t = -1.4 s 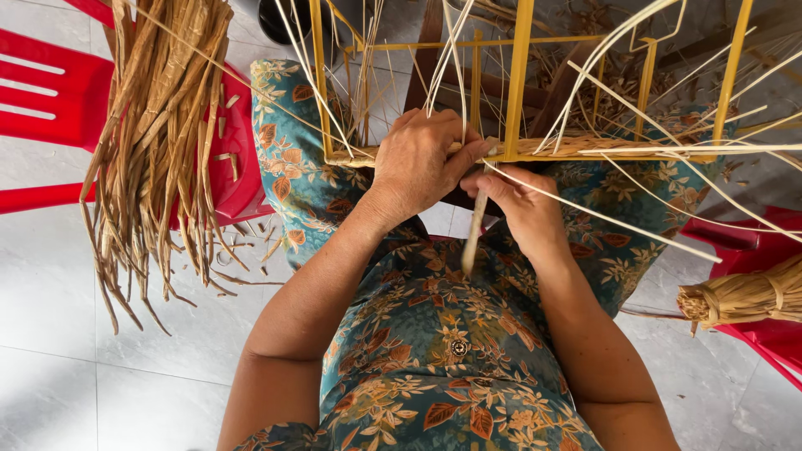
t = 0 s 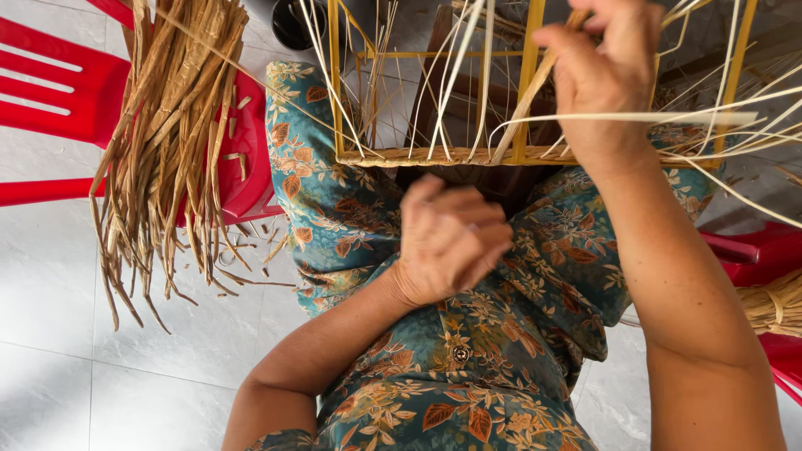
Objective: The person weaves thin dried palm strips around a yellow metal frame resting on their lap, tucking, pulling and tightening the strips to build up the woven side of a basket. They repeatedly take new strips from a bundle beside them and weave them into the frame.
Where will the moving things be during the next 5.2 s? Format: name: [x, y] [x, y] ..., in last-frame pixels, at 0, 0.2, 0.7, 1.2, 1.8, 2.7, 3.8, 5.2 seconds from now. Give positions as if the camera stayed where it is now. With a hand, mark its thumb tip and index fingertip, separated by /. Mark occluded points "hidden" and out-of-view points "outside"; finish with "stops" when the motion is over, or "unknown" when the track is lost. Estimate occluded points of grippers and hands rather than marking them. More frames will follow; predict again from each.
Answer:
flat tan dried palm strip: [536, 83] [529, 98] [517, 121] [517, 119] [501, 149] [528, 189] [556, 212] [515, 77]
left hand: [505, 238]/[508, 228] [493, 202]/[495, 164] [492, 170]/[491, 152] [492, 166]/[486, 155] [492, 172]/[488, 158] [498, 159]/[484, 153] [507, 186]/[500, 155] [508, 159]/[497, 147]
right hand: [566, 46]/[545, 38] [555, 54]/[547, 46] [519, 98]/[512, 100] [519, 91]/[516, 99] [499, 137]/[490, 119] [549, 202]/[519, 204] [567, 168]/[532, 180] [523, 108]/[505, 88]

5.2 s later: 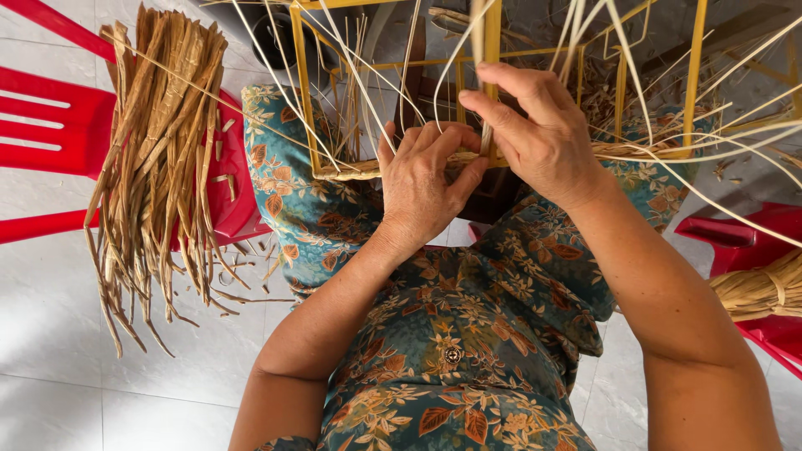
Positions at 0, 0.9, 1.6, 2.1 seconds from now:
flat tan dried palm strip: [481, 81] [483, 124] [486, 137] [481, 140]
left hand: [483, 161]/[472, 150] [476, 175]/[466, 161] [471, 176]/[463, 154] [471, 169]/[458, 154]
right hand: [494, 110]/[471, 93] [490, 95]/[483, 97] [489, 131]/[472, 124] [486, 143]/[478, 138]

